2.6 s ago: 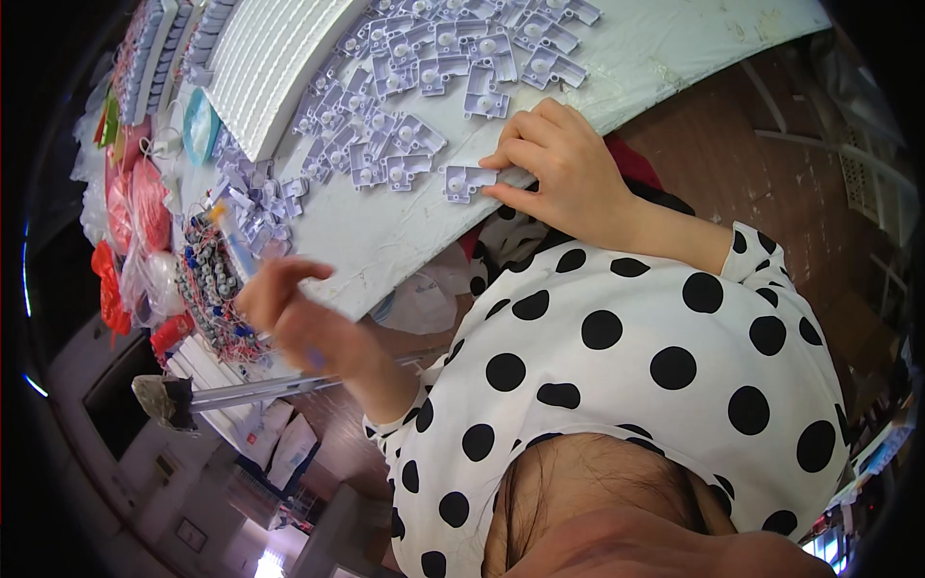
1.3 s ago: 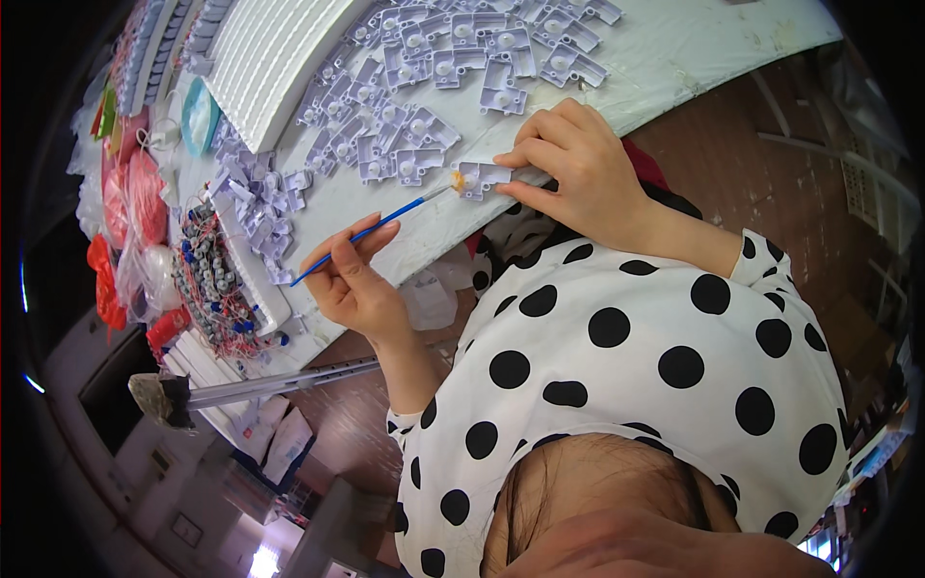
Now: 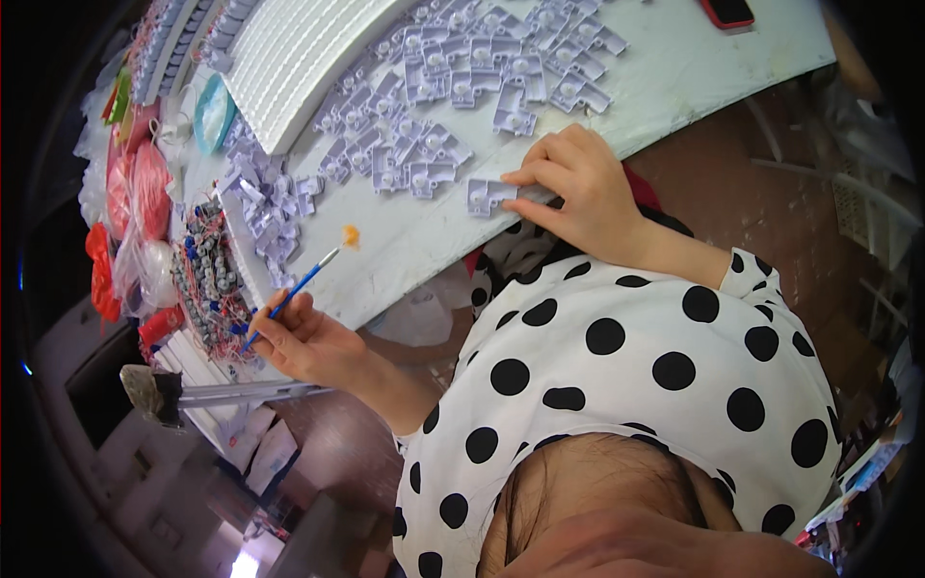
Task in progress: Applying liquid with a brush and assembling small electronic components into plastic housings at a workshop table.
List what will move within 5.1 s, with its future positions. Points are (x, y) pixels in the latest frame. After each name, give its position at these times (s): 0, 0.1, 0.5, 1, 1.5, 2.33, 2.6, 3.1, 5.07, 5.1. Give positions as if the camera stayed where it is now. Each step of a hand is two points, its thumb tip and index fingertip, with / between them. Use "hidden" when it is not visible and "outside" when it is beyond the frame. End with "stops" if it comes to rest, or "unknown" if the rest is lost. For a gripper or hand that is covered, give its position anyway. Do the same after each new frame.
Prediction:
blue-handled brush: (299, 286) (298, 287) (295, 292) (294, 279) (281, 276) (284, 292) (284, 289) (284, 289) (451, 262) (455, 263)
lavender plastic housing: (491, 197) (491, 194) (639, 11) (614, 24) (623, 25) (616, 29) stops
lavender plastic housing: hidden hidden hidden hidden hidden outside outside outside (513, 185) (513, 185)
left hand: (252, 333)/(264, 316) (255, 330)/(267, 315) (263, 324)/(274, 310) (264, 310)/(273, 294) (254, 309)/(263, 293) (259, 327)/(269, 312) (258, 321)/(267, 304) (257, 324)/(265, 309) (428, 285)/(443, 270) (429, 284)/(445, 268)
right hand: (516, 207)/(518, 183) (519, 202)/(519, 174) (650, 39)/(669, 26) (639, 40)/(651, 21) (650, 40)/(652, 18) outside outside outside (538, 191)/(529, 167) (539, 190)/(530, 167)

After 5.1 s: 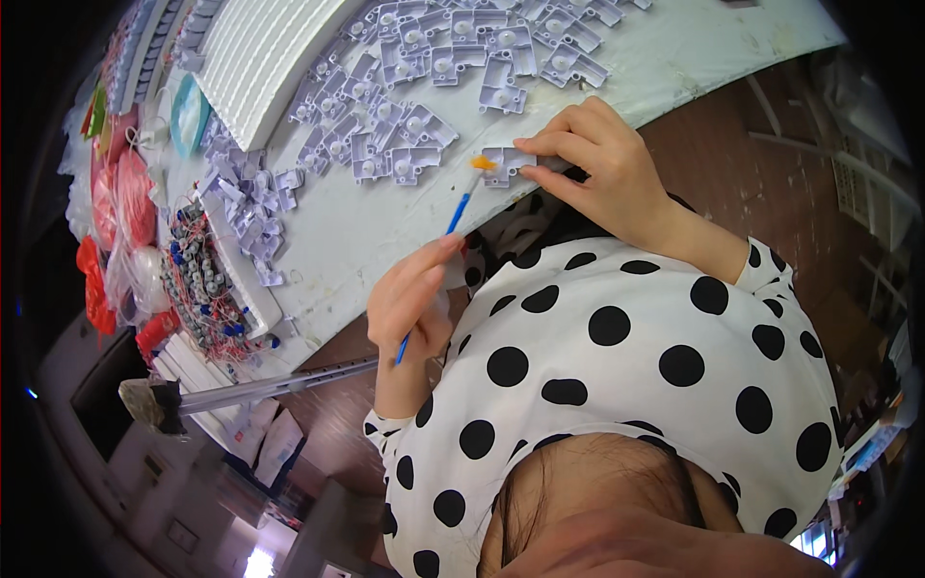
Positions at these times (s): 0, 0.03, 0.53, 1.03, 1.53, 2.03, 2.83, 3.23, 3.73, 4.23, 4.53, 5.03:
blue-handled brush: (441, 253) (445, 254) (438, 263) (301, 285) (294, 283) (289, 275) (300, 289) (404, 255) (426, 253) (405, 243) (388, 243) (422, 244)
lavender plastic housing: (506, 165) (506, 165) (502, 168) (551, 103) (648, 52) (625, 43) stops
lavender plastic housing: hidden hidden hidden hidden hidden hidden outside (494, 169) stops
left hand: (417, 277)/(432, 263) (419, 276)/(435, 261) (416, 288)/(425, 264) (279, 339)/(277, 317) (278, 332)/(273, 310) (272, 328)/(269, 304) (283, 345)/(277, 318) (374, 297)/(375, 270) (401, 282)/(407, 264) (374, 270)/(380, 250) (358, 274)/(361, 252) (391, 274)/(400, 257)
right hand: (534, 170)/(523, 146) (534, 170)/(523, 145) (529, 171)/(522, 148) (579, 118)/(580, 88) (662, 66)/(667, 45) outside outside (558, 183)/(532, 172) (542, 186)/(526, 173) (546, 188)/(527, 174) stops

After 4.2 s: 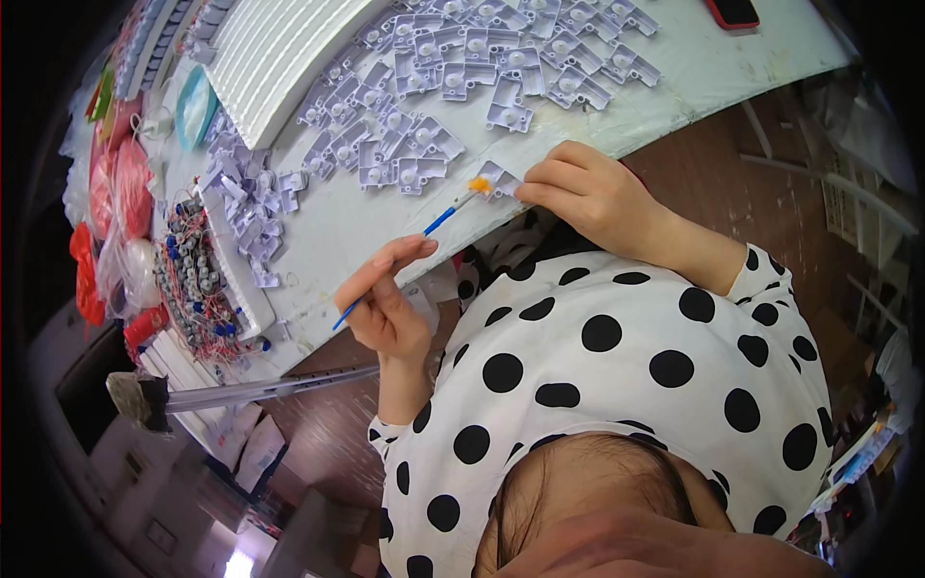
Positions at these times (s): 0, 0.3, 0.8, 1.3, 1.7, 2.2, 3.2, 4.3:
blue-handled brush: (408, 250) (391, 249) (426, 252) (387, 265) (305, 267) (306, 262) (307, 284) (398, 258)
lavender plastic housing: (497, 181) (495, 181) (499, 179) (494, 178) (647, 47) (657, 51) stops
lavender plastic housing: hidden hidden hidden hidden hidden hidden outside (483, 178)
left hand: (375, 275)/(382, 255) (359, 278)/(364, 257) (393, 280)/(403, 263) (357, 297)/(363, 275) (274, 319)/(273, 293) (277, 311)/(275, 284) (284, 333)/(281, 307) (364, 291)/(366, 266)
right hand: (546, 204)/(528, 188) (548, 204)/(530, 190) (549, 205)/(529, 189) (546, 203)/(526, 188) (671, 85)/(667, 71) (685, 88)/(682, 74) outside (524, 173)/(499, 158)

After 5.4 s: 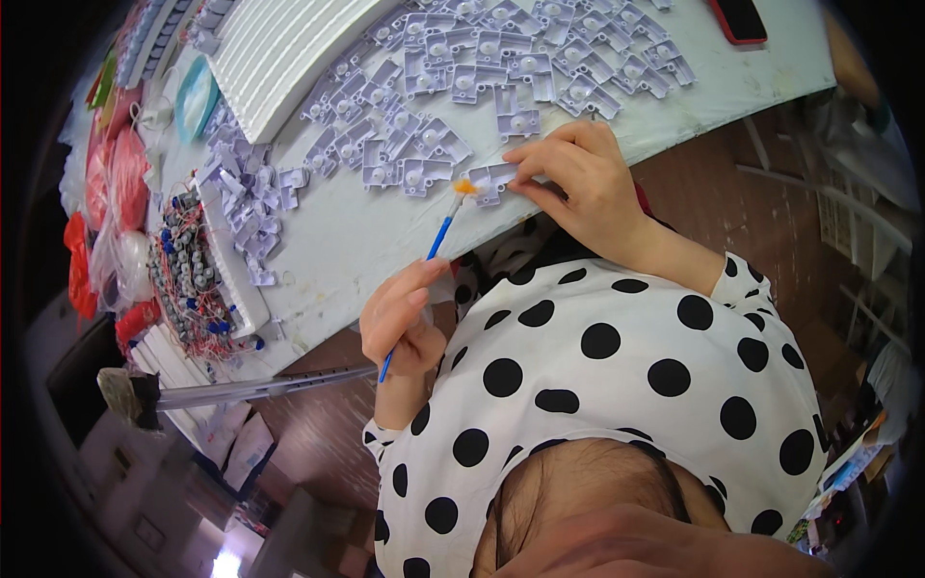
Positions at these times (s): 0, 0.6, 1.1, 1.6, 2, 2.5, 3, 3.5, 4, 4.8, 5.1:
blue-handled brush: (423, 275) (426, 282) (423, 258) (358, 270) (276, 280) (281, 279) (313, 267) (327, 280) (409, 257) (427, 259) (403, 267)
lavender plastic housing: (493, 182) (492, 182) (493, 180) (491, 182) (562, 97) (679, 31) stops
lavender plastic housing: (516, 111) (516, 111) (516, 111) (516, 111) (516, 111) (516, 111) (516, 111) (501, 162) (507, 172) (501, 173) (499, 174)
left hand: (411, 302)/(416, 286) (412, 292)/(422, 281) (399, 278)/(409, 265) (314, 304)/(317, 281) (243, 339)/(243, 311) (251, 336)/(249, 308) (276, 324)/(273, 295) (293, 330)/(291, 304) (376, 290)/(381, 266) (410, 282)/(418, 264) (371, 304)/(378, 279)
right hand: (524, 186)/(529, 177) (523, 185)/(529, 178) (521, 185)/(531, 178) (519, 186)/(527, 178) (596, 118)/(613, 110) (679, 49)/(696, 38) (533, 89)/(484, 84) (527, 140)/(515, 129) (531, 175)/(517, 149) stops

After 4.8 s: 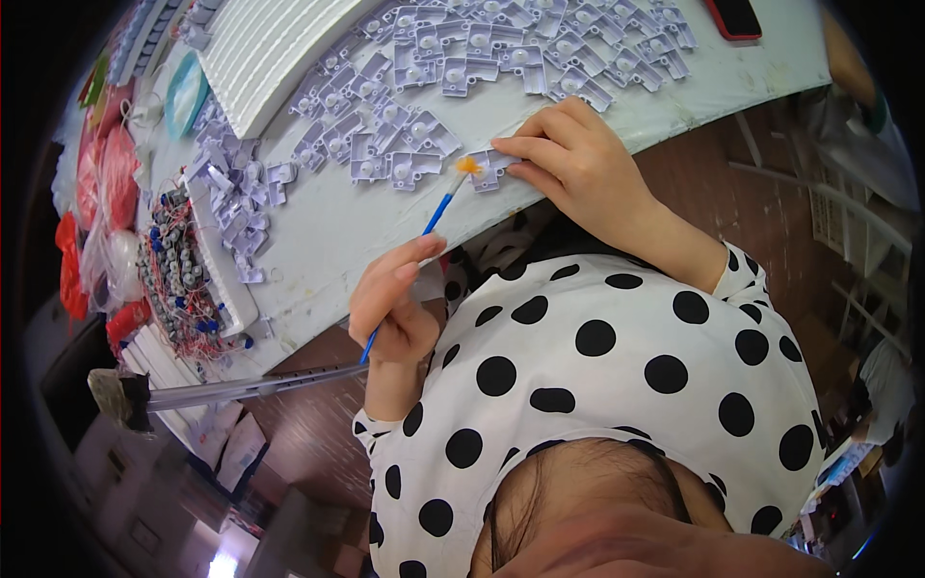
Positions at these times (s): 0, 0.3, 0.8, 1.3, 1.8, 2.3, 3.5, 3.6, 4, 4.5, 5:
blue-handled brush: (415, 256) (391, 264) (300, 293) (306, 279) (241, 288) (215, 252) (329, 266) (339, 264) (331, 274) (310, 297) (306, 308)
lavender plastic housing: (490, 168) (488, 169) (485, 120) (462, 105) stops
lavender plastic housing: (367, 159) (367, 159) (367, 159) (367, 159) (367, 159) (367, 159) (367, 159) (367, 159) (367, 180) (360, 206) (359, 207)
left hand: (397, 279)/(405, 261) (358, 303)/(365, 277) (265, 356)/(261, 327) (273, 338)/(269, 312) (217, 349)/(211, 310) (196, 303)/(185, 275) (327, 278)/(318, 273) (339, 276)/(329, 273) (330, 289)/(320, 285) (298, 324)/(300, 307) (297, 335)/(296, 319)
right hand: (518, 172)/(508, 147) (517, 170)/(501, 145) (517, 125)/(510, 106) (525, 136)/(521, 119) (542, 167)/(536, 149) (510, 197)/(502, 175) (428, 202)/(406, 186) (422, 197)/(400, 181) (410, 189)/(379, 172) (376, 194)/(345, 183) (373, 194)/(346, 181)

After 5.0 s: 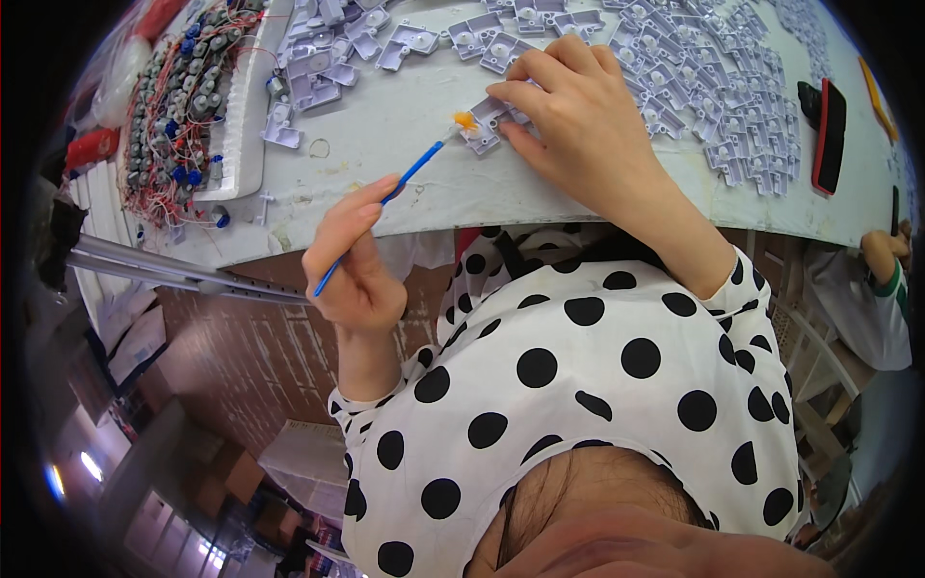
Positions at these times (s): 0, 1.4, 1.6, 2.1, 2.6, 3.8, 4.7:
blue-handled brush: (389, 195) (289, 212) (257, 221) (277, 178) (344, 103) hidden hidden
left hand: (354, 224)/(365, 203) (252, 268)/(256, 238) (217, 290)/(221, 257) (243, 231)/(246, 201) (293, 154)/(304, 122) unknown
right hand: (512, 121)/(498, 91) (510, 121)/(498, 93) (507, 122)/(512, 99) (596, 139)/(599, 99) (628, 207)/(643, 179) (616, 194)/(628, 169) (617, 194)/(626, 171)

